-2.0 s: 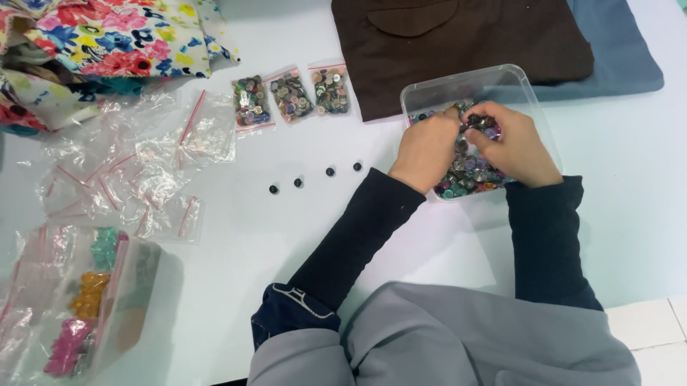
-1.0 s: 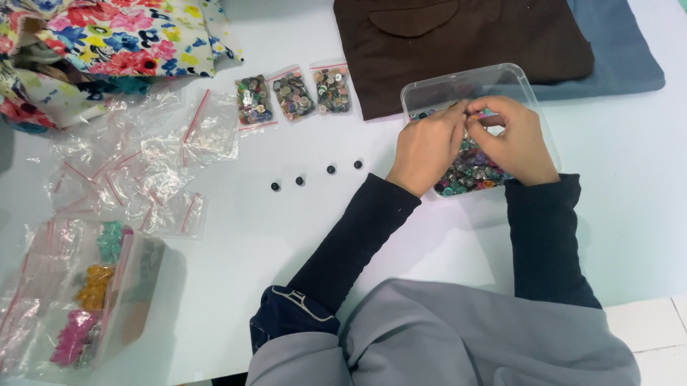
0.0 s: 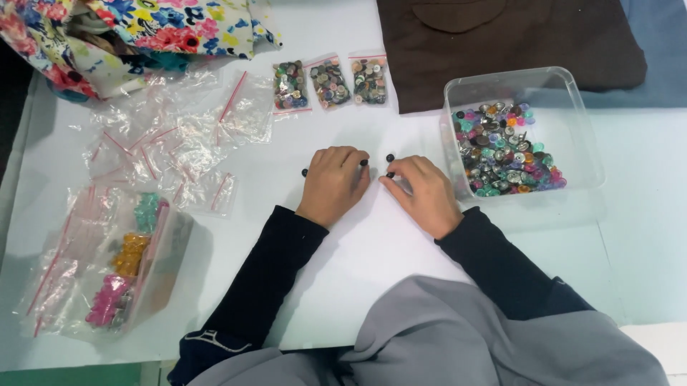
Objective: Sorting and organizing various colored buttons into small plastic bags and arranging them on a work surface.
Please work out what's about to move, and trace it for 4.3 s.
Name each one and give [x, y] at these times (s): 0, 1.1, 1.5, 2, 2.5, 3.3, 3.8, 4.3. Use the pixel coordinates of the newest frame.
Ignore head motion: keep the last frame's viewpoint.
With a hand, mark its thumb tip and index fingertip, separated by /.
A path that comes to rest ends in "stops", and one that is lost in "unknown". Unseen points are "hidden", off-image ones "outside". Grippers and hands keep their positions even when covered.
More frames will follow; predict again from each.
black button: [390, 175] [399, 156] stops
black button: hidden hidden hidden hidden hidden hidden [498, 134] [510, 126]
left hand: [363, 169]/[366, 160] [371, 167]/[371, 150] [374, 167]/[369, 146] [459, 158]/[471, 148] [461, 154]/[466, 158] [475, 133]/[489, 120] [490, 132]/[500, 116] [500, 138]/[504, 123]
right hand: [383, 176]/[389, 170] [393, 161]/[392, 149] [391, 161]/[397, 139] [525, 131]/[504, 111] [481, 152]/[475, 148] [490, 139]/[483, 127] [507, 133]/[492, 117] [517, 134]/[503, 101]

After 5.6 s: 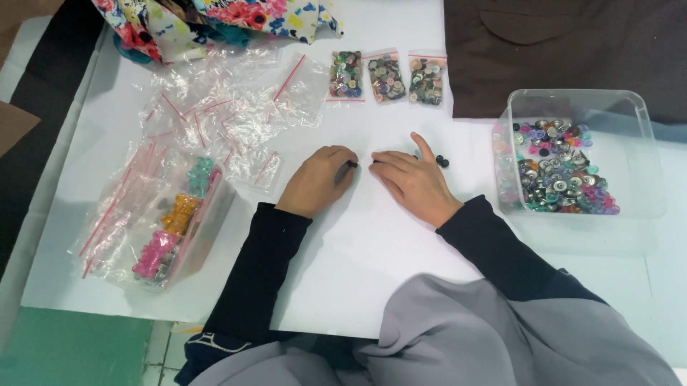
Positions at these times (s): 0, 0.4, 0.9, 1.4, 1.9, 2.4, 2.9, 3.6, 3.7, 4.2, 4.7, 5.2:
black button: [375, 161] [382, 161] [390, 162] stops
left hand: [352, 171]/[357, 162] [358, 175]/[366, 163] [366, 173]/[370, 153] [371, 173]/[371, 149] [434, 215]/[443, 196] [555, 205]/[542, 179] [521, 173]/[532, 178] [523, 160]/[536, 163] [521, 161]/[535, 164] [521, 162]/[536, 162] [517, 165]/[539, 164] [517, 166]/[561, 135]
right hand: [379, 173]/[373, 169] [386, 165]/[385, 160] [386, 166]/[386, 158] [388, 173]/[390, 156] [482, 203]/[492, 190] [537, 208]/[539, 160] [559, 187]/[550, 168] [593, 159]/[574, 150] [596, 158]/[579, 147] [604, 152]/[588, 136] [600, 152]/[577, 151] [602, 156]/[578, 144]

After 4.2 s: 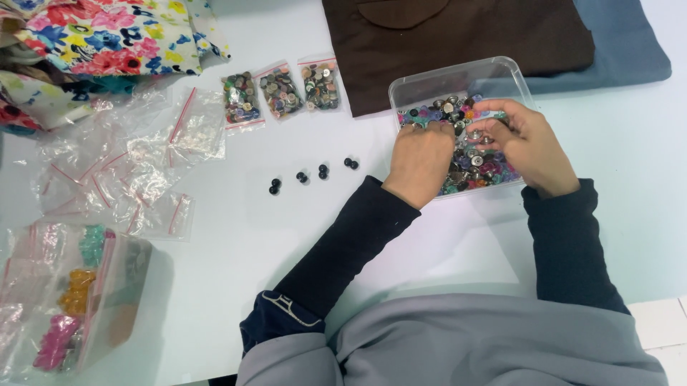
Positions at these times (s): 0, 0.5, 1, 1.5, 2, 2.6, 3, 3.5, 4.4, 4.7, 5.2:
left hand: [428, 145]/[441, 141] [425, 148]/[442, 143] [425, 149]/[451, 112] [421, 154]/[415, 153] [431, 153]/[432, 161] [432, 131]/[441, 112] [471, 132]/[476, 106] [460, 138]/[474, 126] [463, 137]/[446, 139] [448, 127]/[458, 112] [452, 129]/[461, 114]
right hand: [487, 122]/[471, 109] [483, 123]/[465, 125] [486, 126]/[465, 118] [458, 127]/[452, 102] [451, 148]/[442, 131] [494, 113]/[472, 103] [488, 117]/[469, 111] [478, 134]/[473, 84] [487, 101]/[484, 94] [497, 126]/[481, 110] [488, 140]/[476, 123]

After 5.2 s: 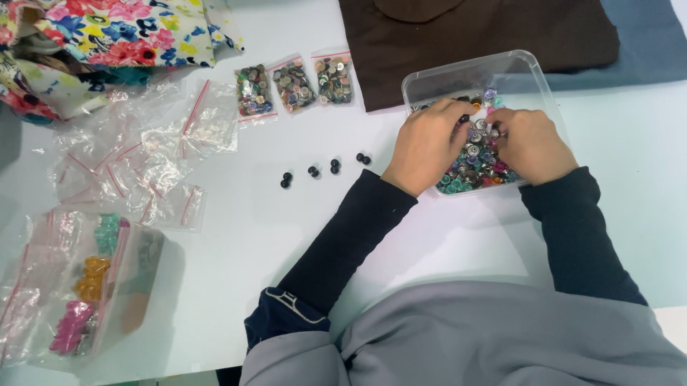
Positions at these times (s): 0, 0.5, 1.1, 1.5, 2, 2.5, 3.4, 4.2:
left hand: [464, 125]/[475, 109] [464, 126]/[475, 110] [464, 125]/[476, 112] [456, 113]/[465, 89] [436, 139]/[443, 158] [456, 122]/[466, 109] [335, 149]/[332, 137] [267, 186]/[260, 166]
right hand: [501, 137]/[490, 120] [497, 144]/[485, 131] [490, 119]/[479, 108] [471, 137]/[460, 116] [466, 152]/[458, 131] [477, 121]/[467, 104] [467, 149]/[474, 132] [269, 178]/[266, 171]

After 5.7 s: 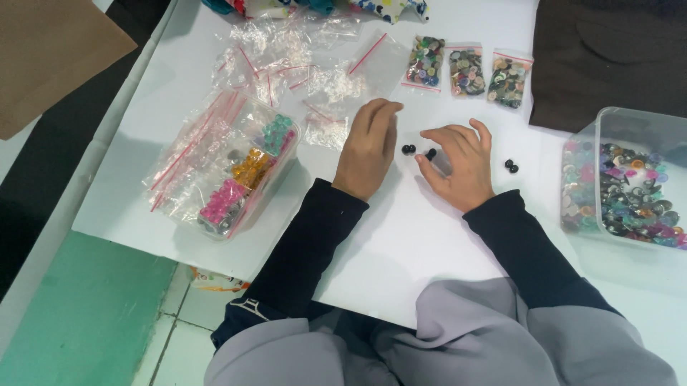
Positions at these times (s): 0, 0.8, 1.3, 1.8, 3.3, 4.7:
small clear zip bag: hidden [424, 128] [429, 156] [415, 148] [414, 171] [414, 160]
left hand: [391, 118]/[399, 103] [423, 163]/[447, 139] [433, 158]/[427, 157] [424, 135]/[424, 121] [432, 134]/[448, 160] [431, 133]/[439, 144]
right hand: [417, 154]/[422, 133] [431, 165]/[448, 148] [455, 147]/[458, 143] [451, 150]/[471, 127] [443, 153]/[438, 154] [431, 168]/[435, 165]

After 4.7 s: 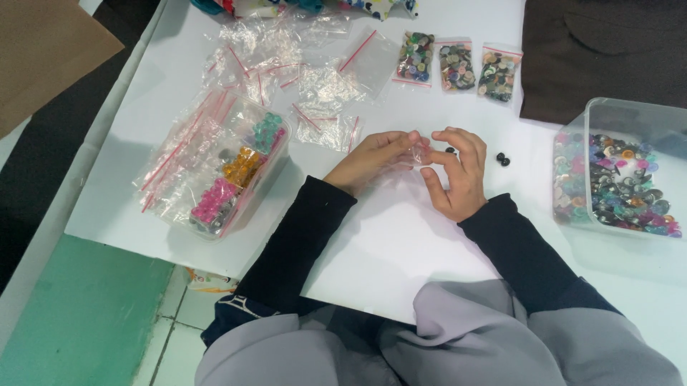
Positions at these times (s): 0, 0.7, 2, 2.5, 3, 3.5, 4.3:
small clear zip bag: [406, 159] [369, 130] [390, 142] [409, 163] [387, 139] [411, 165] [395, 147]
black button: hidden [418, 151] hidden [427, 140] hidden hidden hidden
black button: [450, 151] [450, 151] [450, 151] [450, 151] [450, 151] [456, 127] hidden
black button: [449, 149] [449, 149] [449, 149] [449, 149] [449, 148] [453, 126] hidden
left hand: [422, 131]/[430, 142] [353, 89]/[381, 97] [383, 100]/[411, 115] [423, 125]/[438, 141] [364, 98]/[397, 106] [410, 121]/[435, 138] [384, 105]/[413, 119]
right hand: [423, 166]/[427, 163] [400, 172]/[392, 166] [417, 160]/[410, 155] [427, 144]/[427, 132] [457, 159]/[449, 144] [452, 135]/[452, 120] [472, 168]/[462, 156]

